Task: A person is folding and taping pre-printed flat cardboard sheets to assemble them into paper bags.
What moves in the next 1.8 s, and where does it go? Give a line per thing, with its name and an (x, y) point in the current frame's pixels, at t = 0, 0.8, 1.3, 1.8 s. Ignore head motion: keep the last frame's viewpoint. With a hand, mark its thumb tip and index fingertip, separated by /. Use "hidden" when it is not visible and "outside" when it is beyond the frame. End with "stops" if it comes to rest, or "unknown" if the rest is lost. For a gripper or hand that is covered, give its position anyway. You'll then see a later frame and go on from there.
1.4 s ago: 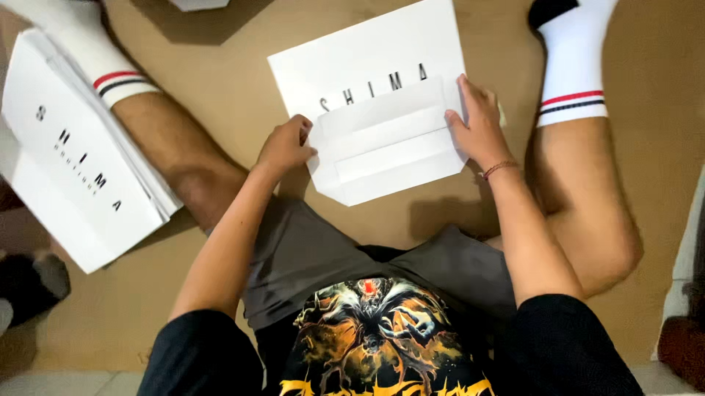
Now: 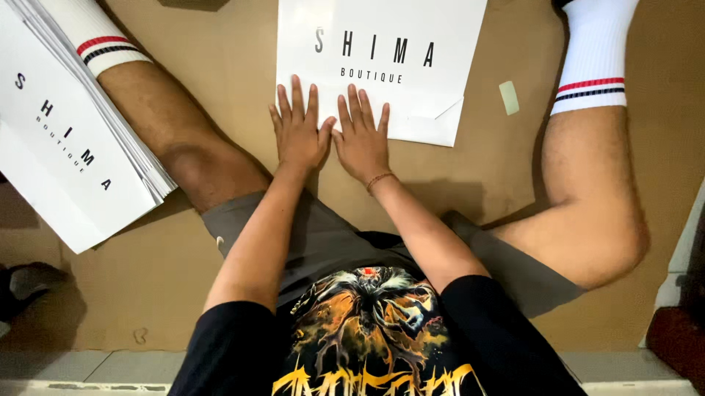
white SHIMA paper bag: (374, 61) (362, 86) outside outside
left hand: (333, 118)/(313, 88) (292, 97)/(274, 102) outside (95, 148)/(105, 150)
right hand: (332, 130)/(339, 98) (440, 135)/(446, 116) outside (379, 172)/(374, 156)

